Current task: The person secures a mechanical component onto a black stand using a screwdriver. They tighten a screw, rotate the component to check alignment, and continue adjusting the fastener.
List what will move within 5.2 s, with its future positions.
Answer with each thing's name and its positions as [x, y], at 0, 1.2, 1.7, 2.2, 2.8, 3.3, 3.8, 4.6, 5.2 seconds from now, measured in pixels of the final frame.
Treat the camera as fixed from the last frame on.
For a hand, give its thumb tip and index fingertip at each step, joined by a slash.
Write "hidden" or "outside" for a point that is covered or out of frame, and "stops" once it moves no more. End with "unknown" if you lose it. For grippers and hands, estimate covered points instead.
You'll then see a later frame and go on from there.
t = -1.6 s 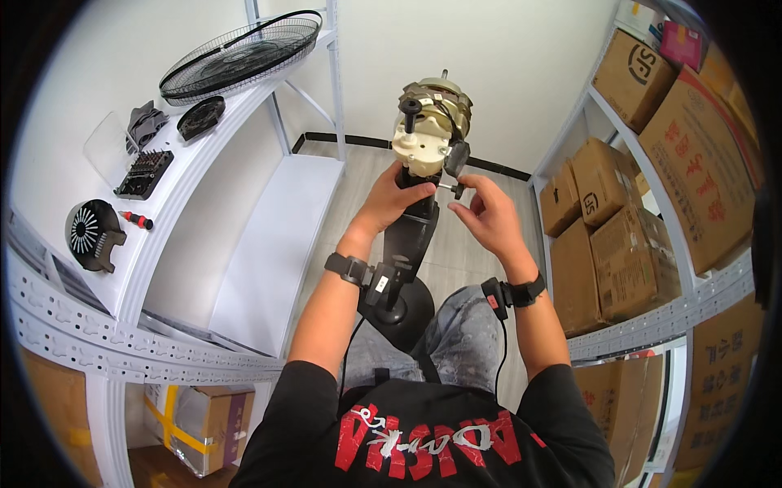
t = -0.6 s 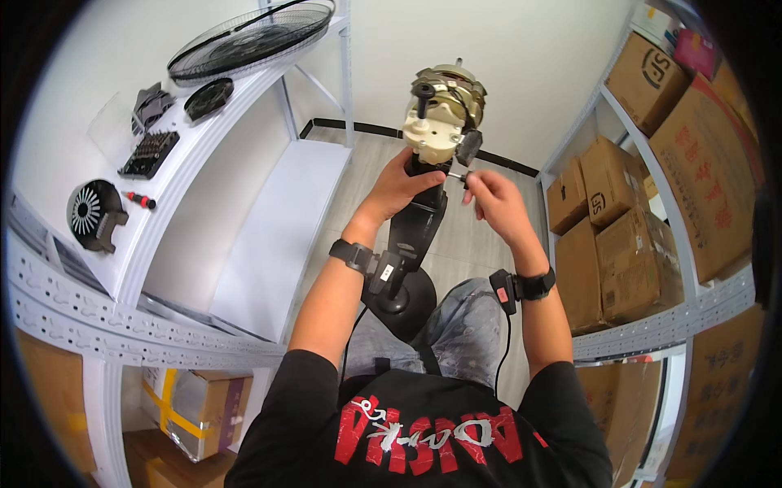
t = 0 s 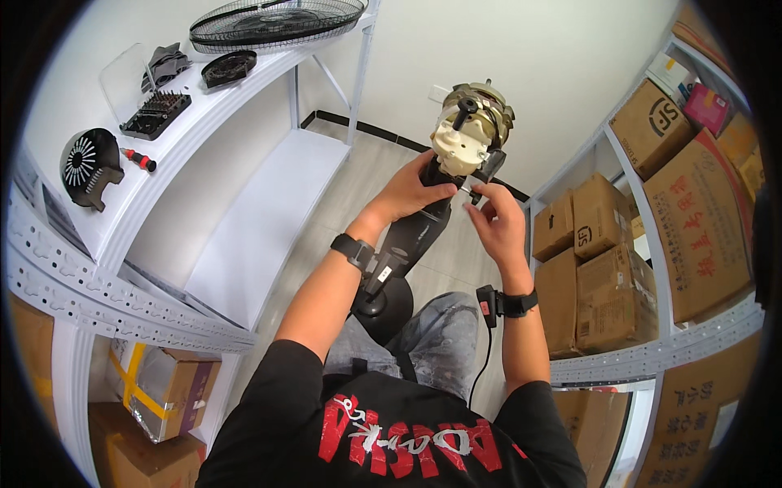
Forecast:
fan motor assembly on black stand: [467, 137] [464, 134] [467, 136] [470, 137] [462, 135] [457, 135] [450, 130] [453, 132] [458, 131]
left hand: [457, 190]/[447, 157] [435, 158]/[447, 152] stops
right hand: [472, 198]/[478, 190] [474, 194]/[468, 210] [482, 186]/[473, 202] [470, 198]/[469, 197] [472, 204]/[475, 189] [466, 206]/[472, 189] [472, 185]/[464, 199] [468, 194]/[469, 201] [470, 194]/[473, 194]

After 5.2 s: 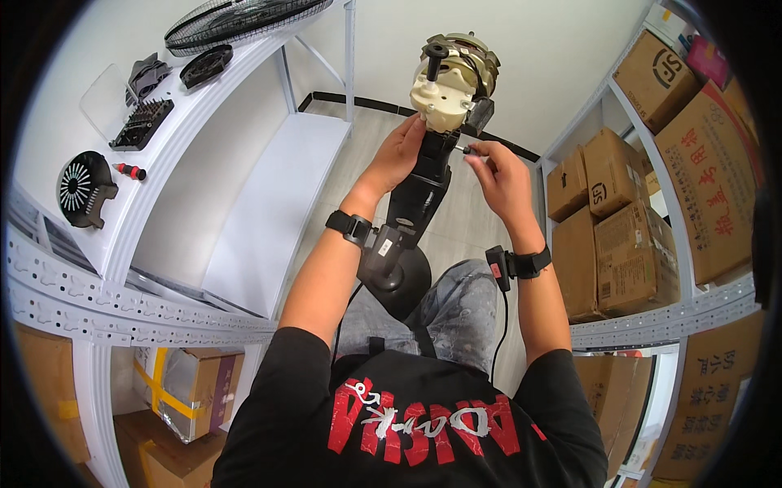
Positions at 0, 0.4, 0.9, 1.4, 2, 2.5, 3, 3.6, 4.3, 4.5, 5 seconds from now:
right hand: [469, 155]/[473, 155] [471, 159]/[476, 147] [471, 155]/[475, 154] [470, 159]/[476, 148] [467, 157]/[467, 163] [475, 148]/[469, 161] [473, 148]/[469, 159] [471, 150]/[467, 165] [471, 151]/[476, 153] [469, 150]/[470, 164] [478, 141]/[475, 173]

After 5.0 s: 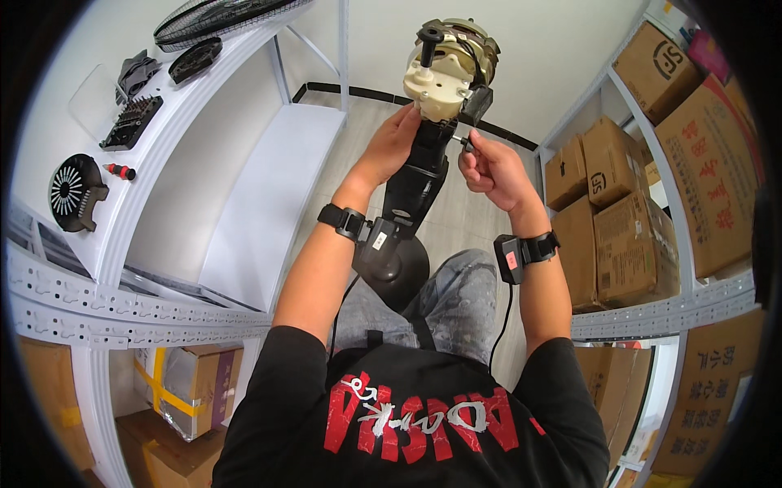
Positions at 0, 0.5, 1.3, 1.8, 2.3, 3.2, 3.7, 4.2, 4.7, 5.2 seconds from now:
right hand: [475, 129]/[472, 162] [474, 135]/[464, 161] [468, 143]/[472, 141] [465, 144]/[473, 141] [467, 142]/[472, 141] [468, 151]/[474, 137] [469, 145]/[470, 142] [466, 150]/[474, 133] [471, 140]/[471, 150] [465, 136]/[465, 141]

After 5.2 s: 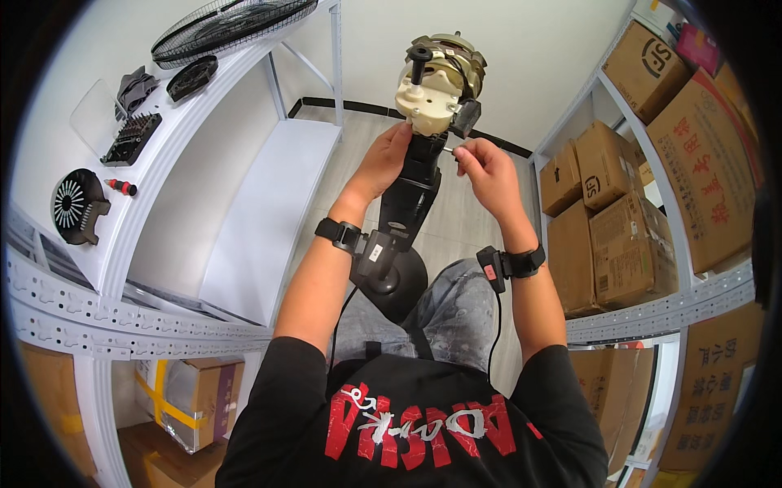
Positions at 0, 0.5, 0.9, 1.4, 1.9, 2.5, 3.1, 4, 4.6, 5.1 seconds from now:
fan motor assembly on black stand: [436, 91] [435, 93] [436, 93] [435, 93] [437, 93] [438, 93] [433, 92] [434, 93] [448, 94] [456, 92]
right hand: [456, 148]/[456, 153] [461, 143]/[455, 137] [459, 161]/[463, 142] [458, 157]/[465, 137] [456, 161]/[461, 138] [458, 153]/[466, 139] [455, 156]/[459, 142] [465, 149]/[460, 141] [466, 152]/[463, 143] [472, 144]/[460, 143]

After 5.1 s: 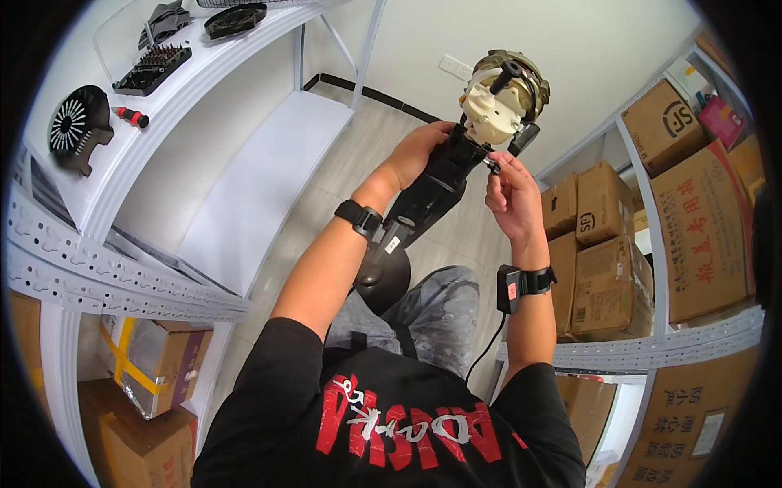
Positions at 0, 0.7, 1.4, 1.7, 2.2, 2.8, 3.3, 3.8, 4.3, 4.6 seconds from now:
black knob screw: [491, 166] [495, 169] hidden hidden hidden hidden [476, 173] [477, 173] [471, 169] [469, 170]
fan motor assembly on black stand: [500, 106] [511, 112] [550, 126] [549, 133] [532, 129] [510, 135] [450, 104] [439, 96] [450, 95] [449, 97]
left hand: [443, 136]/[467, 135] [450, 143]/[471, 136] [484, 192]/[490, 143] [493, 204]/[497, 154] [488, 198]/[481, 167] [462, 195]/[463, 154] [438, 178]/[442, 144] [432, 175]/[436, 141] [459, 175]/[462, 150] [461, 174]/[461, 146]
right hand: [504, 158]/[492, 155] [502, 159]/[502, 171] [555, 184]/[527, 192] [565, 198]/[551, 192] [569, 214]/[560, 201] [506, 185]/[506, 172] [486, 157]/[470, 177] [482, 162]/[470, 164] [478, 163]/[475, 164] [479, 157]/[467, 155]

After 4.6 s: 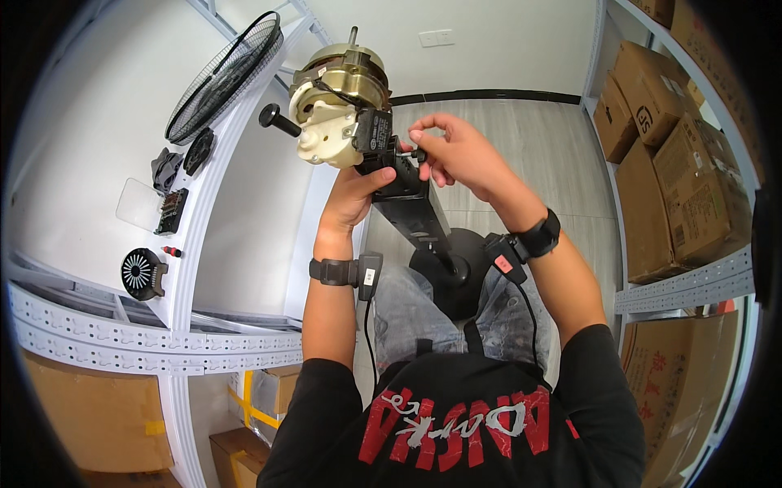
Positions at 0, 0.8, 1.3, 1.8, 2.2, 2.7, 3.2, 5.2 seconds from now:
black knob screw: [417, 155] [417, 152] [418, 151] [421, 151] [423, 150] [422, 152] [422, 151] [434, 147]
fan motor assembly on black stand: [338, 112] [341, 112] [347, 109] [358, 107] [361, 105] [360, 107] [366, 106] [386, 94]
left hand: [394, 169]/[394, 139] [395, 169]/[396, 138] [398, 170]/[399, 137] [401, 169]/[400, 136] [400, 166]/[404, 130] [400, 170]/[403, 127] [402, 166]/[398, 120] [404, 154]/[407, 131]
right hand: [414, 138]/[411, 140] [423, 153]/[417, 138] [426, 157]/[421, 143] [423, 162]/[422, 142] [420, 139]/[425, 156] [418, 139]/[424, 156] [421, 137]/[417, 140] [428, 141]/[430, 141]

